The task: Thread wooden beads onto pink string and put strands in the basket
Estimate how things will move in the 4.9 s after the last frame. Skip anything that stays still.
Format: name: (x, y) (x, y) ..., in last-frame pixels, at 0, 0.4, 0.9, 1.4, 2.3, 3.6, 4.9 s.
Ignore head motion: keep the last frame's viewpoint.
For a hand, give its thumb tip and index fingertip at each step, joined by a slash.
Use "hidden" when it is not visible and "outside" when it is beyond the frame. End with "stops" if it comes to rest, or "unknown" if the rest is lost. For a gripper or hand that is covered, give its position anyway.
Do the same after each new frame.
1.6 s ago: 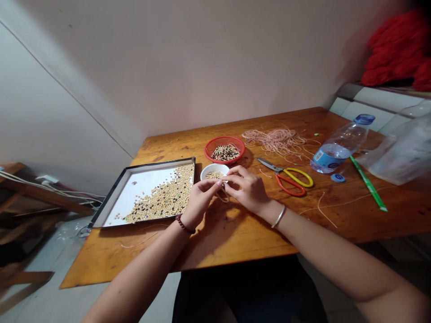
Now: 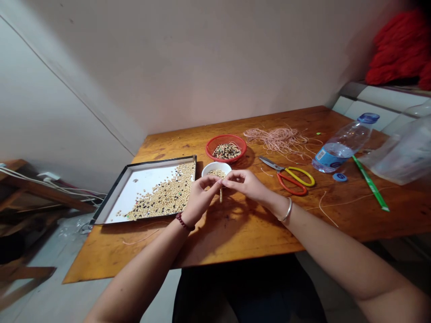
wooden bead bracelet: (221, 193) (222, 195) (224, 196) (221, 191) (237, 190) (228, 188) (228, 196)
left hand: (223, 182)/(224, 183) (225, 182)/(225, 185) (225, 183)/(226, 187) (222, 180)/(221, 184) (225, 183)/(227, 187) (222, 181)/(223, 186) (217, 175)/(215, 180)
right hand: (222, 184)/(224, 185) (223, 184)/(226, 183) (224, 183)/(226, 181) (226, 176)/(228, 178) (233, 165)/(236, 173) (232, 170)/(230, 177) (223, 176)/(224, 193)

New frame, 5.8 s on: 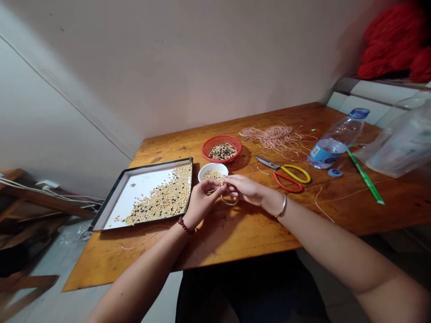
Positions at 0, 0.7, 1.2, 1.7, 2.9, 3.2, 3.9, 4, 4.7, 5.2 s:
wooden bead bracelet: (230, 196) (227, 196) (227, 196) (224, 192) (229, 152) (230, 133) (225, 150) (225, 150) hidden hidden
left hand: (227, 189)/(224, 187) (222, 185)/(223, 186) (221, 185)/(223, 186) (220, 183)/(223, 186) (196, 176)/(197, 174) (199, 179)/(199, 175) (200, 179)/(199, 176) (200, 180)/(200, 175) (204, 180)/(203, 175) (204, 180)/(205, 176)
right hand: (220, 178)/(226, 187) (220, 178)/(225, 187) (221, 180)/(227, 187) (221, 175)/(225, 183) (223, 147)/(223, 148) (227, 134)/(226, 132) (221, 143)/(218, 137) (218, 147)/(215, 139) (216, 140)/(218, 140) (218, 147)/(212, 144)

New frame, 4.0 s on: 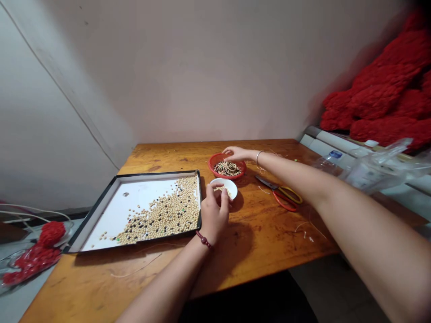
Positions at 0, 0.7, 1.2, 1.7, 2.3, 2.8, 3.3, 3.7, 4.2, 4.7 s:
bunch of dark and light bead strands: (227, 169) (227, 162) (227, 168) (222, 168) (223, 159) (227, 166) stops
left hand: (227, 191)/(224, 187) (228, 192)/(225, 187) (228, 192)/(226, 188) (230, 194)/(231, 192) (231, 196)/(231, 193) (231, 196)/(231, 194) (231, 195)/(229, 190) (233, 196)/(232, 192) (235, 194)/(232, 189) (238, 196)/(234, 190)
right hand: (226, 163)/(222, 155) (228, 156)/(228, 157) (229, 163)/(221, 159) (228, 180)/(219, 165) (226, 161)/(220, 149) (228, 162)/(220, 154) (224, 151)/(220, 158) (261, 168)/(263, 167) (316, 201)/(312, 199) (324, 228)/(321, 230)

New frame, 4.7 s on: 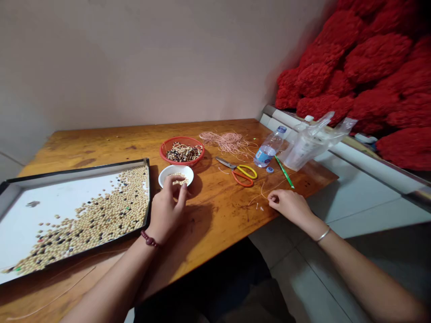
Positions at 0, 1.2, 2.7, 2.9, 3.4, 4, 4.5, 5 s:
single pink string: (263, 191) (250, 188) (239, 185) (248, 181) (267, 188) (391, 242) (261, 216) (256, 210)
left hand: (187, 186)/(184, 180) (193, 189)/(189, 182) (206, 199)/(205, 199) (196, 197)/(198, 195) (209, 220)/(204, 218) (294, 249)/(286, 269) (150, 290)/(150, 293) (180, 258)/(172, 262)
right hand: (272, 200)/(270, 203) (262, 182)/(261, 181) (269, 183)/(263, 180) (299, 173)/(294, 170) (298, 167)/(293, 164) (324, 185)/(313, 179) (297, 171)/(290, 167) (293, 176)/(284, 168)

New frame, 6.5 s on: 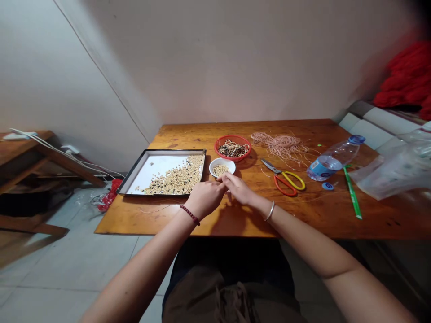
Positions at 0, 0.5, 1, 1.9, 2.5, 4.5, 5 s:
single pink string: (222, 180) (227, 176) (226, 179) (229, 176) (218, 184) stops
left hand: (222, 190)/(224, 189) (209, 184)/(209, 185) (213, 188)/(212, 189) (212, 182)/(213, 186) (216, 189)/(214, 190) unknown
right hand: (223, 178)/(218, 182) (228, 175)/(230, 183) (230, 175)/(234, 180) (231, 174)/(235, 179) (219, 183)/(217, 187) (218, 182)/(223, 188) (217, 185)/(222, 189)

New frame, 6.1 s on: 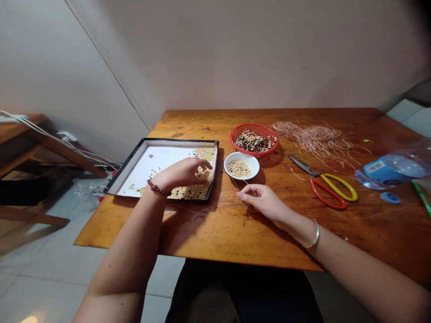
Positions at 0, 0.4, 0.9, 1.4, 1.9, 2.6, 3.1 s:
single pink string: (240, 191) (250, 189) (266, 168) (261, 171) (258, 173) stops
small white bowl of beads: (241, 167) (241, 167) (241, 166) (235, 178) stops
left hand: (207, 182)/(212, 170) (214, 170)/(214, 168) (238, 181)/(236, 181) (236, 178)/(233, 173) (237, 192)/(240, 177) (235, 185)/(237, 183) (234, 183)/(232, 187)
right hand: (236, 195)/(241, 201) (243, 185)/(245, 190) (262, 166)/(263, 172) (257, 169)/(260, 177) (255, 171)/(256, 178) stops

